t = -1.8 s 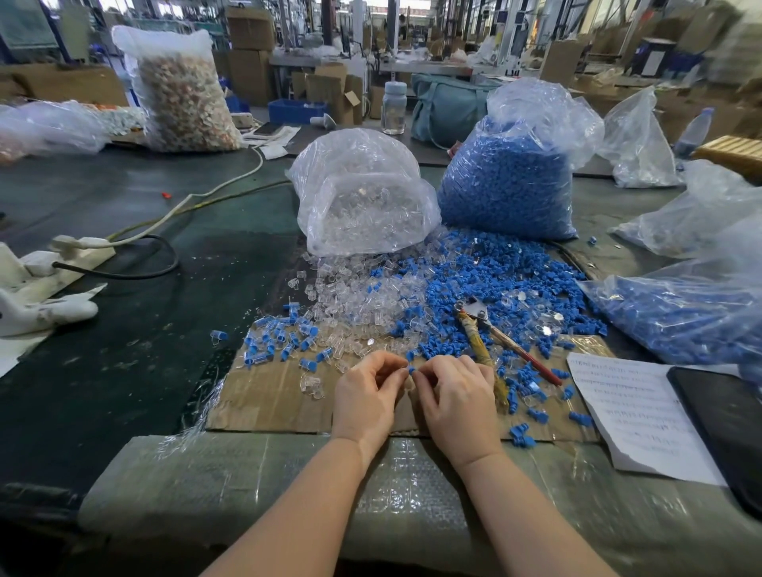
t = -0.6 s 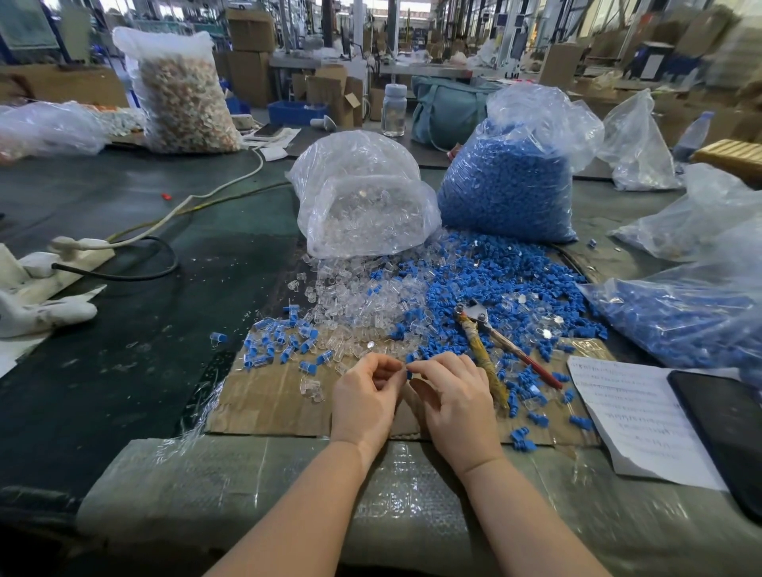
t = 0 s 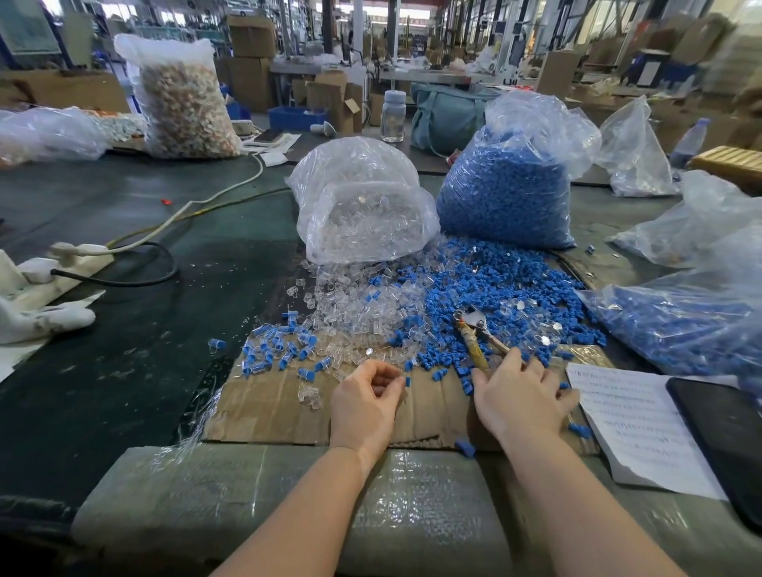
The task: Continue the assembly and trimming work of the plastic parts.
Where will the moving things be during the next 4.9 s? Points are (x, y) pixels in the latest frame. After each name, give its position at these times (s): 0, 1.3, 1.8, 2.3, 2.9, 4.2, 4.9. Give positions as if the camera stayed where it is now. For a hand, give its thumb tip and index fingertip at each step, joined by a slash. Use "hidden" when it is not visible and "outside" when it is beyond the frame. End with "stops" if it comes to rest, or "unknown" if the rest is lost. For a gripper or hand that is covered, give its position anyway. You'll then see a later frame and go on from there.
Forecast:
pliers with yellow and red handles: (486, 349) (404, 354) (406, 352) (408, 352) (434, 345) (483, 347) (483, 347)
small blue and clear plastic part: (406, 381) (359, 319) (358, 316) (361, 321) hidden hidden hidden
left hand: (403, 377)/(404, 372) (353, 316)/(353, 314) (353, 316)/(352, 312) (354, 325)/(355, 320) (331, 327)/(333, 319) (399, 364)/(391, 324) (402, 377)/(405, 361)
right hand: (478, 362)/(520, 343) (433, 395)/(414, 381) (433, 389)/(398, 370) (428, 393)/(386, 365) (443, 385)/(424, 332) (440, 369)/(427, 337) (444, 393)/(438, 384)

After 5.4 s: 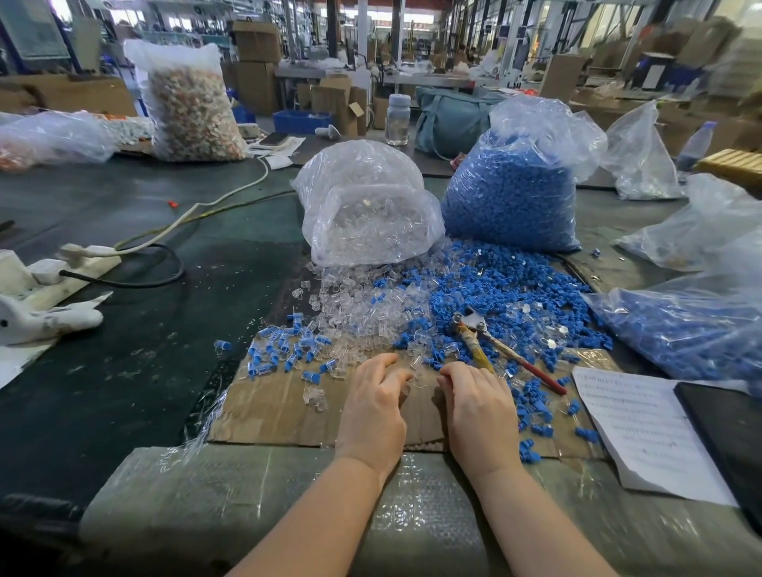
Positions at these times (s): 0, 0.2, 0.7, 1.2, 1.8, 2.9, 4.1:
left hand: (379, 387)/(406, 354) (376, 387)/(405, 353) (415, 384)/(417, 362) (422, 400)/(421, 384) (426, 404)/(423, 384) (422, 396)/(419, 380) (412, 349)/(426, 342)
right hand: (445, 386)/(446, 384) (446, 388)/(445, 386) (453, 385)/(448, 380) (430, 384)/(423, 380) (438, 383)/(433, 380) (466, 376)/(455, 359) (459, 379)/(447, 361)

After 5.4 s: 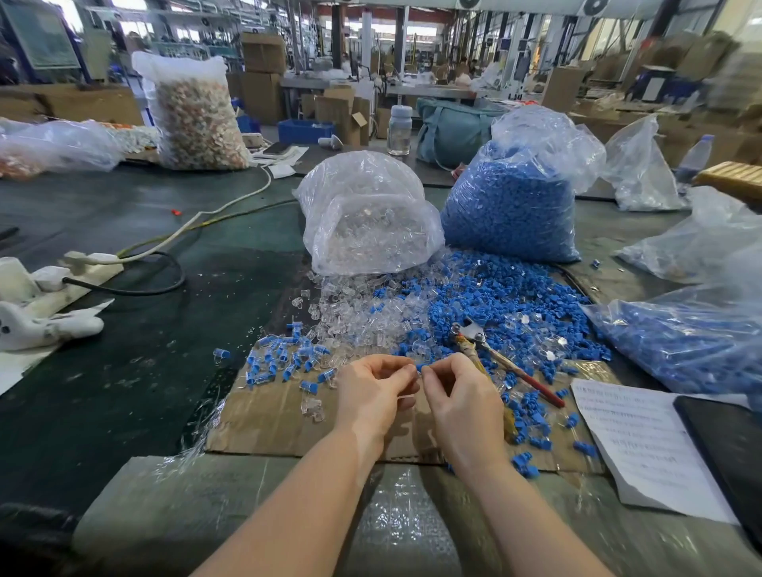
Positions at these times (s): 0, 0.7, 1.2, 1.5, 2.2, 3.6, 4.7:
pliers with yellow and red handles: (488, 360) (488, 360) (488, 360) (483, 356) (452, 340) (417, 359) (421, 364)
small blue plastic piece: (419, 368) (416, 370) (417, 371) (411, 374) (390, 333) (374, 323) (372, 329)
left hand: (413, 367)/(415, 365) (411, 372)/(414, 369) (413, 371)/(415, 370) (408, 366)/(408, 367) (386, 341)/(386, 337) (369, 326)/(368, 322) (367, 334)/(367, 329)
right hand: (423, 363)/(427, 374) (420, 371)/(412, 359) (416, 373)/(409, 358) (474, 360)/(504, 344) (458, 354)/(469, 374) (432, 400)/(393, 351) (438, 422)/(402, 361)

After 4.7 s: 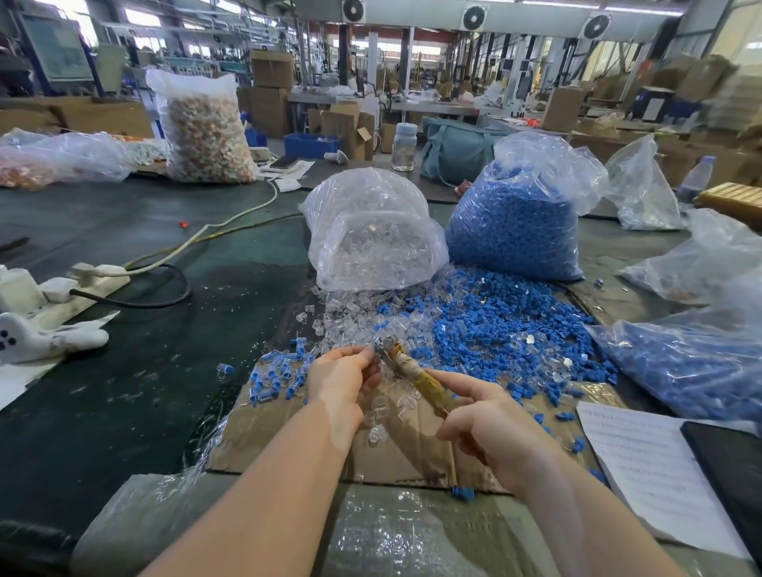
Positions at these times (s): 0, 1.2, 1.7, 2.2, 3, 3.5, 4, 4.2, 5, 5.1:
pliers with yellow and red handles: (426, 387) (490, 381) (500, 383) stops
left hand: (372, 353)/(372, 349) (394, 387)/(399, 376) (453, 422)/(453, 404) (504, 459)/(499, 442) (429, 410)/(434, 407) (405, 398)/(414, 386) (403, 388)/(415, 388) (415, 395)/(416, 394) (399, 407)/(406, 400) (399, 406)/(408, 400)
right hand: (444, 446)/(407, 383) (475, 391)/(485, 361) (483, 390)/(464, 380) (495, 387)/(475, 377) (480, 392)/(466, 386) (461, 392)/(446, 388) (442, 386)/(434, 390) (436, 398)/(429, 399) (421, 400)/(426, 410) (419, 402)/(423, 412)

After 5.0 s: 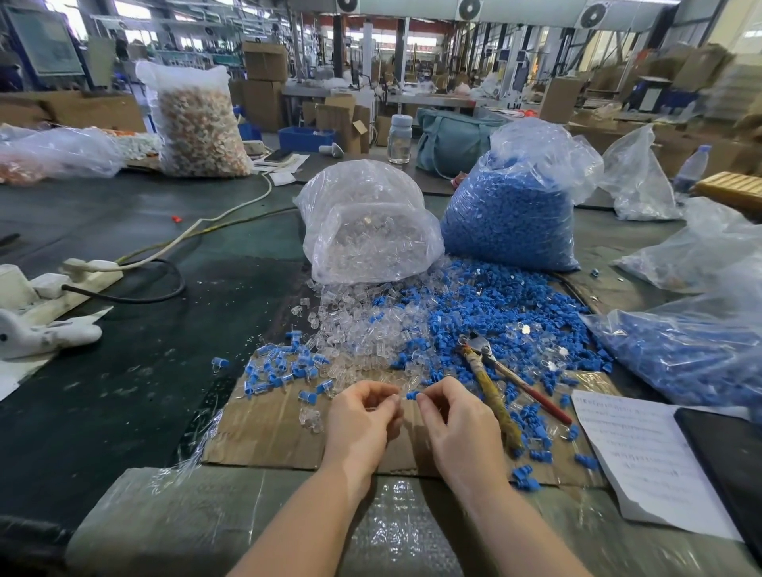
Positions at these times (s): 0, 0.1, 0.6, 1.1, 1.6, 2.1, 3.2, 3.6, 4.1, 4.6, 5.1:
pliers with yellow and red handles: (497, 378) (497, 378) (497, 378) (497, 378) (497, 378) (497, 378) (439, 366) (422, 361) (413, 359) (416, 362) (422, 363)
small blue plastic piece: (412, 395) (409, 395) (410, 400) (410, 402) (413, 400) (408, 399) (396, 355) (385, 347) stops
left hand: (394, 397)/(401, 390) (394, 397)/(403, 390) (401, 400)/(409, 394) (403, 403)/(405, 396) (408, 402)/(411, 398) (404, 397)/(403, 395) (391, 355)/(390, 356) (379, 344)/(382, 344) stops
right hand: (416, 390)/(421, 400) (414, 392)/(418, 402) (409, 395)/(414, 410) (410, 407)/(405, 387) (411, 403)/(404, 389) (452, 383)/(457, 360) (446, 397)/(452, 408) (444, 429)/(422, 416) (441, 426)/(416, 412) (448, 424)/(419, 412) (453, 429)/(400, 402)

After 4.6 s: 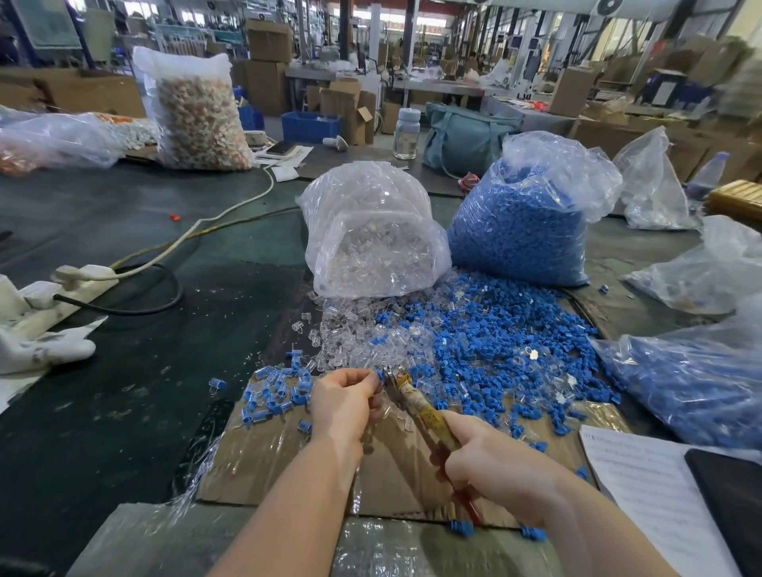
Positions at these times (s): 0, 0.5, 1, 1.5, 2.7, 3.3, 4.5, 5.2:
pliers with yellow and red handles: (425, 420) (430, 421) (429, 425) (444, 410) (510, 397) stops
small blue plastic piece: hidden hidden hidden hidden hidden (428, 414) (410, 425) (409, 429)
left hand: (375, 375)/(379, 375) (380, 377)/(383, 375) (382, 381)/(386, 380) (356, 377)/(359, 372) (393, 397)/(397, 379) (408, 406)/(411, 398) (399, 426)/(403, 420) (399, 429)/(406, 427)
right hand: (454, 471)/(423, 458) (459, 480)/(405, 447) (446, 462)/(410, 445) (454, 470)/(426, 396) (438, 407)/(430, 403) (434, 404)/(432, 404) (415, 421)/(412, 424) (411, 423)/(407, 420)

